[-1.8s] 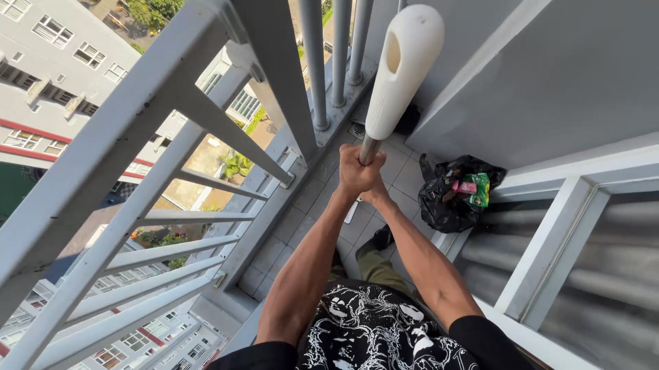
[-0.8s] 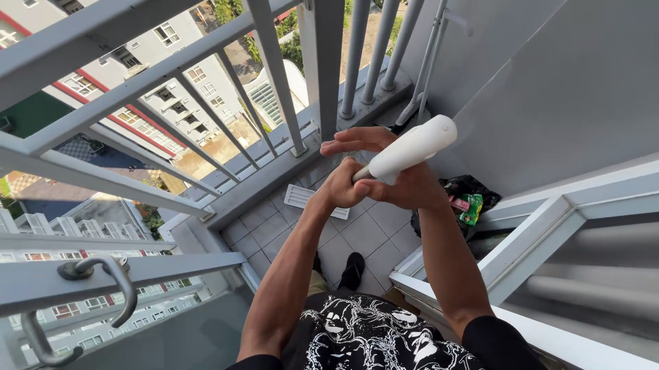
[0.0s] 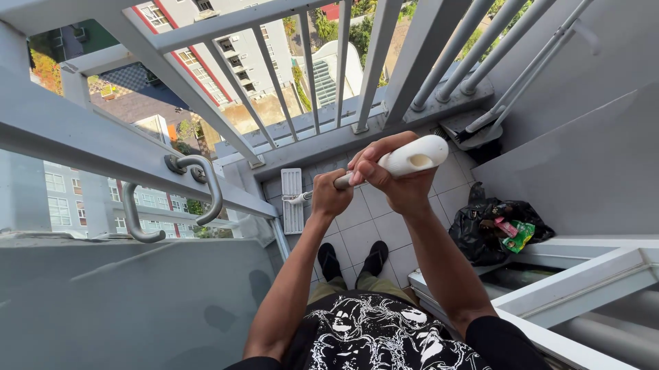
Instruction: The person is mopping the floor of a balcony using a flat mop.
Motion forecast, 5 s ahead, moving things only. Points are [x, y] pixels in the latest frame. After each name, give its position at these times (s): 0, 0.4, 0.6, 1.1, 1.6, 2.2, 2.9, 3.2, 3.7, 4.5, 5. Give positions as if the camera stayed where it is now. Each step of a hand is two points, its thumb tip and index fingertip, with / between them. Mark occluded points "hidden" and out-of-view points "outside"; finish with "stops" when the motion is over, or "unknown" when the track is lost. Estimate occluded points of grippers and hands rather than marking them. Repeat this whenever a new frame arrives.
white flat mop with metal pole: [342, 182] [331, 182] [325, 185] [374, 170] [410, 165] [418, 160] [411, 158] [416, 158] [416, 166] [422, 164] [443, 159]
left hand: [351, 178]/[346, 184] [332, 184]/[329, 188] [335, 182]/[335, 184] [384, 172]/[383, 162] [423, 177]/[423, 177] [429, 166]/[429, 167] [423, 162]/[419, 157] [422, 164]/[418, 164] [416, 179]/[416, 177] [428, 176]/[423, 176] [444, 184]/[434, 178]
right hand: [366, 163]/[376, 151] [371, 175]/[322, 174] [373, 156]/[317, 163] [368, 164]/[348, 115] [415, 156]/[384, 123] [393, 190]/[363, 146] [375, 172]/[363, 146] [397, 172]/[387, 149] [391, 177]/[380, 162] [407, 165]/[403, 153] [444, 166]/[438, 157]

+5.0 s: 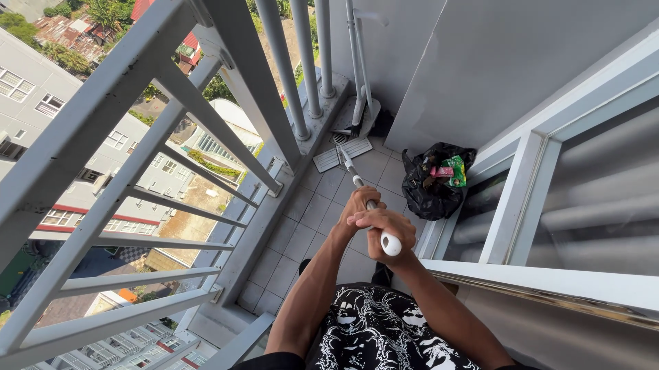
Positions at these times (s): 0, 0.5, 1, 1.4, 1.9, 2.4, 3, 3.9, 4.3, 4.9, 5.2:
white flat mop with metal pole: [366, 197] [376, 189] [370, 195] [368, 198] [369, 196] [366, 195] [364, 180] [378, 192] [374, 186] [371, 196] [375, 212]
left hand: [383, 204]/[371, 206] [396, 197]/[395, 191] [385, 213]/[376, 206] [386, 213]/[372, 213] [380, 211]/[374, 208] [376, 215]/[367, 215] [382, 193]/[372, 191] [399, 183]/[396, 178] [387, 191]/[382, 190] [385, 204]/[373, 209] [388, 213]/[377, 217]
right hand: [372, 218]/[362, 220] [393, 181]/[373, 177] [381, 204]/[372, 206] [369, 228]/[364, 226] [367, 232]/[351, 223] [385, 270]/[340, 243] [374, 220]/[347, 208] [389, 174]/[387, 192] [377, 213]/[378, 224] [384, 248]/[377, 249] [381, 264]/[373, 264]

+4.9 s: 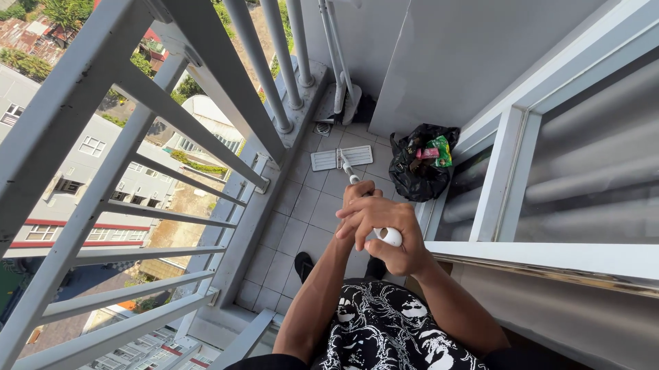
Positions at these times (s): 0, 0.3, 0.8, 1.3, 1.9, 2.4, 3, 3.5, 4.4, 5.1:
white flat mop with metal pole: [361, 191] [367, 207] [360, 209] [357, 210] [349, 187] [342, 179] [342, 182] [352, 187] [360, 209] [370, 278]
left hand: [379, 197]/[366, 203] [382, 206]/[371, 211] [372, 209]/[360, 212] [372, 213]/[362, 218] [364, 191]/[357, 196] [357, 189]/[356, 196] [360, 189]/[358, 195] [370, 193]/[364, 199] [371, 217]/[368, 216] [384, 272]/[383, 273]
right hand: [374, 246]/[367, 248] [372, 263]/[364, 264] [358, 265]/[353, 269] [358, 257]/[351, 267] [343, 227]/[337, 235] [337, 219]/[329, 225] [348, 216]/[341, 221] [356, 233]/[349, 234] [367, 265]/[357, 269] outside/[423, 369]

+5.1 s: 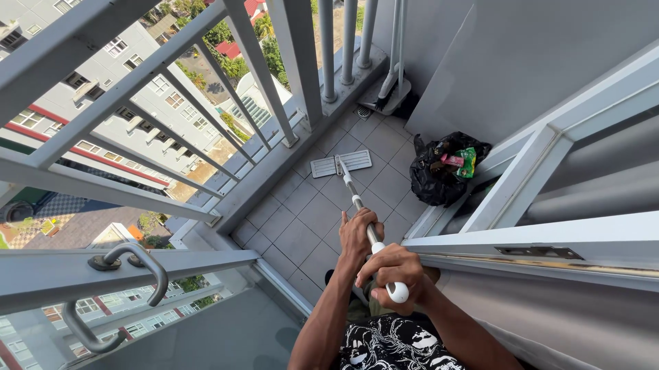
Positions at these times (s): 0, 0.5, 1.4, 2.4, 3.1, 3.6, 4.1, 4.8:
white flat mop with metal pole: [366, 218] [348, 250] [320, 293] outside [347, 341] [316, 289] [322, 290] outside
left hand: [377, 226]/[376, 226] [364, 244]/[362, 247] [336, 273]/[333, 279] outside [353, 310]/[347, 311] [325, 274]/[323, 271] [339, 273]/[329, 268] [411, 343]/[405, 338]
right hand: [381, 289]/[392, 288] [382, 325]/[395, 317] [339, 361]/[344, 367] outside outside [340, 343]/[330, 347] [355, 348]/[357, 347] outside

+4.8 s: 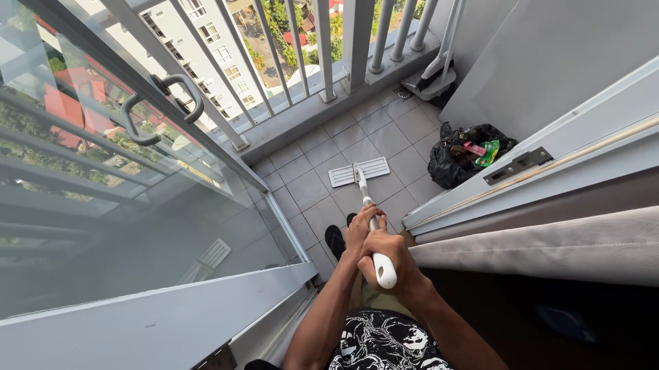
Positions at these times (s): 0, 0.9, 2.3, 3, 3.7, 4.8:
white flat mop with metal pole: [371, 214] [385, 168] [391, 180] [387, 173] [386, 159] [389, 167]
left hand: [386, 217]/[383, 217] [374, 192]/[372, 159] [429, 200]/[431, 187] [424, 188]/[428, 178] [406, 202]/[411, 183] [417, 185]/[422, 168]
right hand: [365, 260]/[370, 260] [381, 194]/[374, 185] [408, 191]/[406, 195] [403, 187]/[400, 192] [389, 182]/[381, 174] [390, 184]/[395, 187]

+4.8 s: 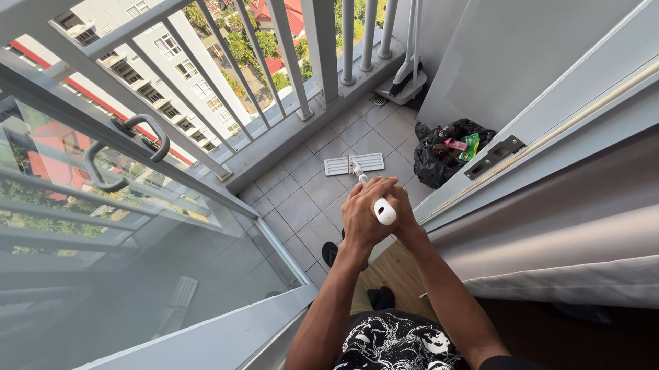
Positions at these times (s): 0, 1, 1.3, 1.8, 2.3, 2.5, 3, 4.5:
left hand: [393, 199]/[396, 181] [408, 213]/[406, 190] [413, 207]/[404, 183] [393, 211]/[392, 190] [402, 217]/[403, 206] [411, 215]/[409, 200] [397, 204]/[397, 185] [387, 194]/[387, 180]
right hand: [370, 198]/[376, 201] [387, 204]/[386, 210] [384, 200]/[380, 205] [375, 194]/[366, 180] [386, 213]/[392, 217] [391, 212]/[394, 210] [376, 200]/[374, 198] [366, 201]/[375, 199]

